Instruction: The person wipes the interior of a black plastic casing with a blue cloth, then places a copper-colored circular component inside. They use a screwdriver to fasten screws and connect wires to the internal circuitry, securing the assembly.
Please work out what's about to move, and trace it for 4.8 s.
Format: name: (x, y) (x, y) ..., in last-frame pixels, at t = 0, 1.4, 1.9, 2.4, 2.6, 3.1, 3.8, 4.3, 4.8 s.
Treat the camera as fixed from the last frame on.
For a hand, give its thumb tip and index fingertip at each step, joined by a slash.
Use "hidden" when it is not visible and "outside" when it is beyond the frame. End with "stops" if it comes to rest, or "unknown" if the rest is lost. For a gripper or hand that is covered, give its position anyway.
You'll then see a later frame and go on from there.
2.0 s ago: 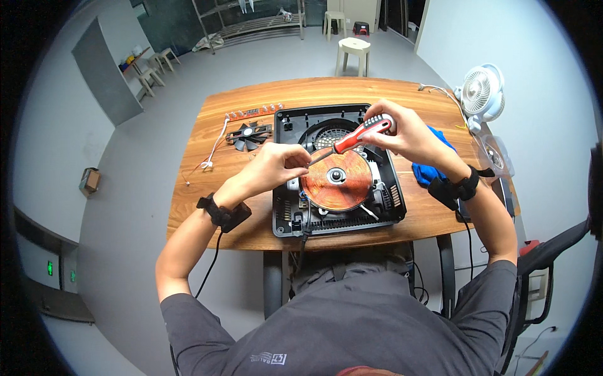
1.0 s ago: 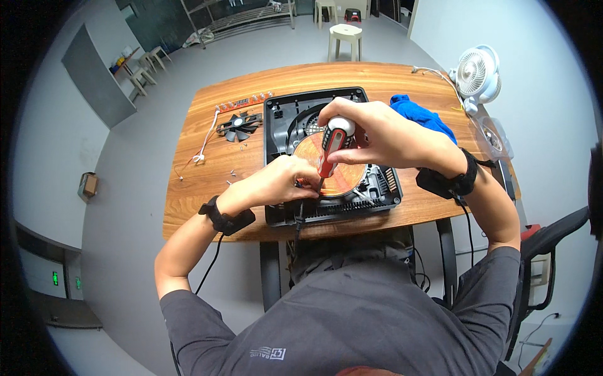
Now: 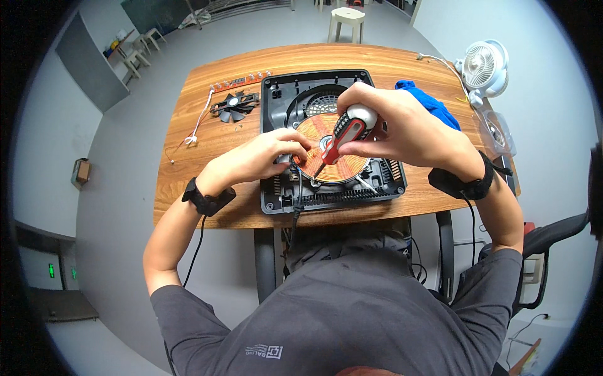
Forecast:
red, black and white screwdriver: (341, 139) (346, 126) (353, 110) (356, 114) (359, 124) (349, 138) (321, 157) (315, 156) (312, 142)
small metal screw: (313, 180) (310, 172) (311, 155) (313, 164) (318, 174) (317, 181) (321, 184) (325, 185) (331, 186)
left hand: (285, 166)/(304, 160) (290, 163)/(308, 148) (310, 162)/(315, 152) (311, 166)/(318, 151) (301, 162)/(320, 148) (294, 160)/(313, 155) (295, 164)/(317, 159) (316, 156)/(312, 139) (312, 151)/(317, 131)
right hand: (345, 153)/(340, 110) (348, 140)/(349, 97) (360, 115)/(366, 82) (360, 121)/(366, 86) (360, 134)/(365, 95) (351, 148)/(352, 107) (311, 142)/(335, 117) (306, 134)/(328, 116) (311, 119)/(335, 109)

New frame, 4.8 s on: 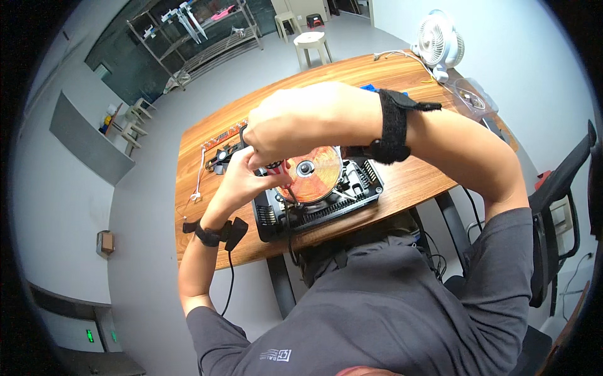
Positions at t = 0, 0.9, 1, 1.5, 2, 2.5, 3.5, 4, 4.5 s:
red, black and white screwdriver: (279, 173) (284, 184) (286, 189) (284, 184) (286, 190) (283, 195) (264, 196) (263, 195) (265, 187)
left hand: (286, 180)/(286, 162) (288, 190)/(285, 171) (283, 193)/(282, 170) (291, 191)/(286, 175) (286, 196)/(287, 173) (278, 207)/(278, 176) (286, 205)/(284, 180) (283, 206)/(280, 184) (285, 205)/(282, 178)
right hand: (264, 156)/(284, 141) (270, 172)/(285, 157) (273, 175)/(278, 162) (266, 169)/(282, 155) (277, 182)/(280, 168) (266, 187)/(282, 173) (273, 188)/(281, 172) (283, 189)/(277, 180) (280, 183)/(279, 173)

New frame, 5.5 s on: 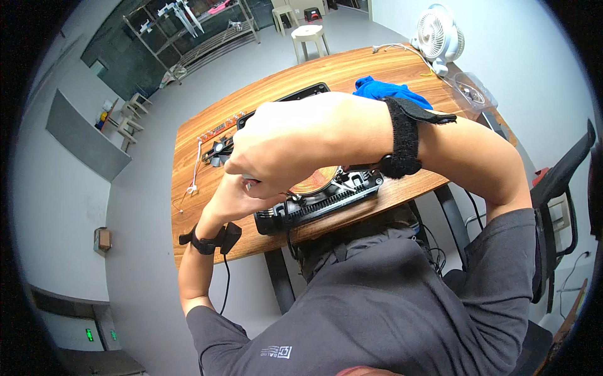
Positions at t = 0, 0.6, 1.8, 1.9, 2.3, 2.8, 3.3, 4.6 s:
red, black and white screwdriver: (254, 184) (253, 182) (254, 187) (253, 189) (283, 189) (283, 182) (270, 174) (254, 188)
right hand: (264, 180)/(257, 172) (267, 175)/(270, 170) (277, 184)/(271, 173) (275, 183)/(270, 173) (271, 179)/(273, 165) (273, 172)/(273, 159) (280, 169)/(275, 158) (276, 185)/(271, 174)

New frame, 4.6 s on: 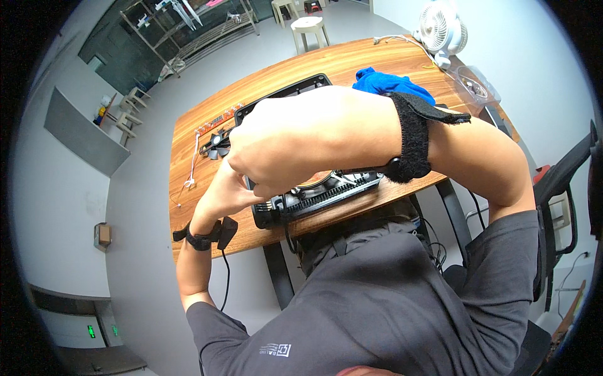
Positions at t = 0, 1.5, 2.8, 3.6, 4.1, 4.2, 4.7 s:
red, black and white screwdriver: (251, 183) (260, 115) (256, 107) (259, 107) (267, 103) (267, 102) (271, 100)
small metal screw: hidden (229, 160) hidden (244, 144) (249, 141) stops
left hand: (277, 195)/(272, 157) (223, 160)/(226, 155) (232, 150)/(229, 147) (244, 150)/(244, 141) (252, 148)/(251, 136) stops
right hand: (272, 179)/(267, 168) (258, 124)/(262, 101) (258, 108)/(260, 90) (262, 107)/(265, 88) (268, 102)/(273, 84) (269, 100)/(275, 82) (273, 99)/(279, 82)

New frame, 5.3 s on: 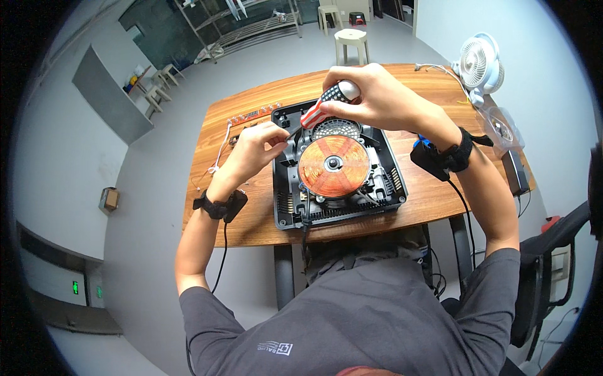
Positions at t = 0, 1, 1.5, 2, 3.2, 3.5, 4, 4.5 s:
red, black and white screwdriver: (320, 109) (324, 111) (326, 113) (329, 117) (333, 110) (334, 112) (336, 113) (358, 94)
small metal screw: (287, 139) (289, 141) (291, 143) (295, 144) (293, 139) (294, 140) (305, 146) (329, 138)
left hand: (286, 146)/(285, 139) (287, 148)/(290, 137) (290, 149)/(292, 140) (289, 148)/(294, 139) (292, 146)/(293, 136) (292, 147)/(294, 137) (300, 151)/(303, 140) (352, 134)/(354, 126)
right hand: (323, 109)/(328, 91) (325, 111)/(333, 93) (328, 113)/(336, 95) (328, 117)/(337, 99) (335, 107)/(342, 92) (335, 108)/(344, 93) (332, 112)/(344, 96) (340, 80)/(360, 66)

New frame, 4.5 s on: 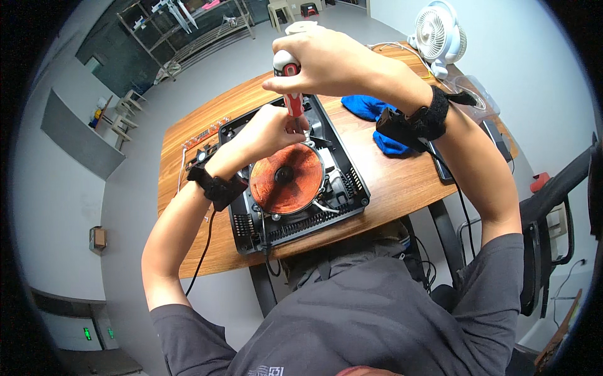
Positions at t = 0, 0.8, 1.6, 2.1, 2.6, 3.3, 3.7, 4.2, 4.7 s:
red, black and white screwdriver: (293, 96) (309, 89) (304, 97) (304, 98) (304, 99) (303, 97) (304, 98) (304, 99) (302, 105)
small metal screw: (270, 152) (311, 131) (307, 134) (307, 135) stops
left hand: (302, 138)/(303, 129) (296, 155)/(298, 141) (295, 156)/(297, 144) (294, 157)/(294, 147) (295, 157)/(297, 145) (295, 157)/(294, 145) stops
right hand: (268, 86)/(292, 64) (288, 81)/(309, 65) (284, 93)/(299, 73) (285, 93)/(300, 74) (285, 93)/(302, 74) (283, 91)/(300, 72) (283, 92)/(301, 73) (285, 94)/(303, 75) (283, 99)/(302, 82)

